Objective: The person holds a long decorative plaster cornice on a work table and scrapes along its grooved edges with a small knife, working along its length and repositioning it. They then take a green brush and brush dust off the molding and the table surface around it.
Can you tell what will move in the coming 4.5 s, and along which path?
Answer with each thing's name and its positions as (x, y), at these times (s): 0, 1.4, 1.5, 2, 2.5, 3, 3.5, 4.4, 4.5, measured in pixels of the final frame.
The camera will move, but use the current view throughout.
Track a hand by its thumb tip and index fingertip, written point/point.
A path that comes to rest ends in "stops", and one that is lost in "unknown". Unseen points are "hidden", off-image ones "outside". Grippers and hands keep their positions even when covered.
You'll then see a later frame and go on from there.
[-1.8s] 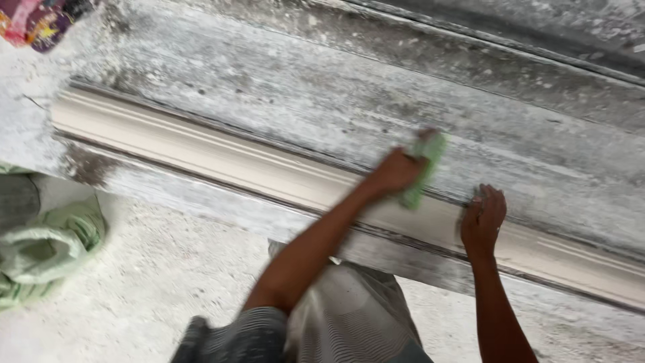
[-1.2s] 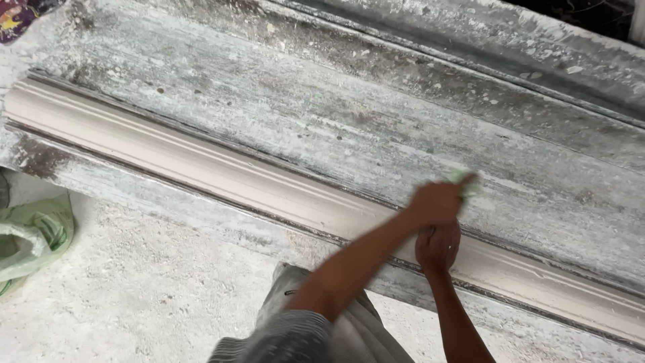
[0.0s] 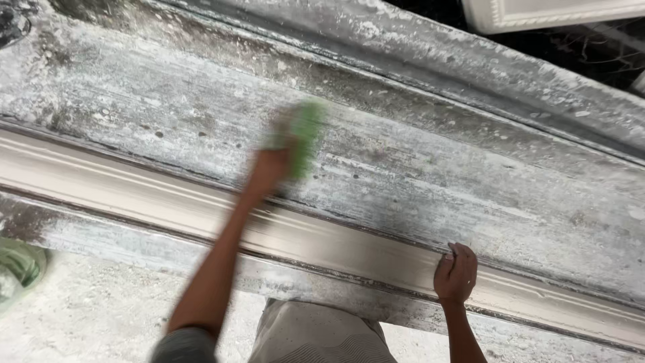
green hand brush: (299, 139) (457, 328) (408, 305) (474, 342) (353, 253) (394, 208) (548, 289) (503, 286) (408, 291)
left hand: (298, 146)/(277, 111) (450, 327)/(447, 297) (395, 308)/(388, 278) (465, 331)/(458, 302) (362, 243)/(332, 222) (379, 227)/(371, 189) (538, 282)/(533, 252) (486, 296)/(491, 279) (410, 304)/(391, 280)
right hand: (449, 255)/(451, 245) (512, 335)/(498, 320) (511, 353)/(503, 340) (507, 335)/(500, 322) (526, 358)/(510, 347) (557, 344)/(566, 336) (585, 288)/(582, 273) (627, 346)/(631, 332) (609, 358)/(604, 353)

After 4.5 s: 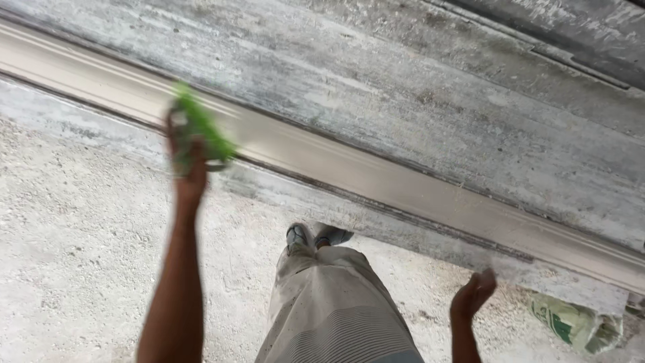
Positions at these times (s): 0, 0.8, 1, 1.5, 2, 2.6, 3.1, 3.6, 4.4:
green hand brush: (200, 129) (210, 172) (253, 183) (524, 272) (492, 255) (373, 175) (448, 175) (447, 198) (479, 160)
left hand: (198, 141)/(174, 110) (205, 180)/(190, 150) (256, 187)/(229, 163) (516, 276)/(526, 252) (503, 267)/(485, 239) (381, 173)/(366, 150) (438, 173)/(434, 141) (440, 186)/(430, 157) (463, 168)/(463, 144)
right hand: (478, 265)/(479, 265) (461, 305)/(459, 303) (466, 310)/(459, 302) (543, 301)/(529, 292) (535, 288)/(505, 281) (540, 297)/(537, 295) (544, 245)/(538, 255) (470, 188)/(472, 179) (481, 192)/(492, 179)

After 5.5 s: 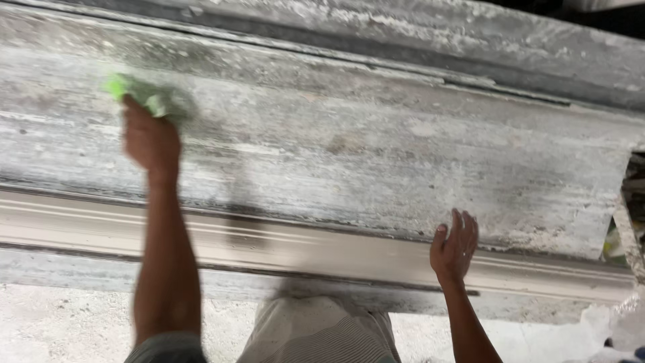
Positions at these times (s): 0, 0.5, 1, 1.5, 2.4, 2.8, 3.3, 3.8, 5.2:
green hand brush: (139, 97) (438, 122) (505, 150) (337, 139) (323, 217) (476, 250) (363, 207) (460, 222) (503, 265)
left hand: (165, 103)/(135, 91) (418, 133)/(418, 97) (513, 156)/(522, 133) (336, 158)/(336, 134) (324, 208)/(295, 196) (466, 243)/(461, 211) (375, 209)/(356, 189) (451, 220)/(456, 203) (504, 290)/(485, 261)
right hand: (441, 226)/(454, 212) (466, 230)/(481, 214) (523, 234)/(538, 216) (519, 231)/(534, 212) (556, 282)/(567, 268) (544, 274)/(545, 259) (567, 338)/(550, 327) (626, 308)/(613, 291) (606, 270)/(593, 271)

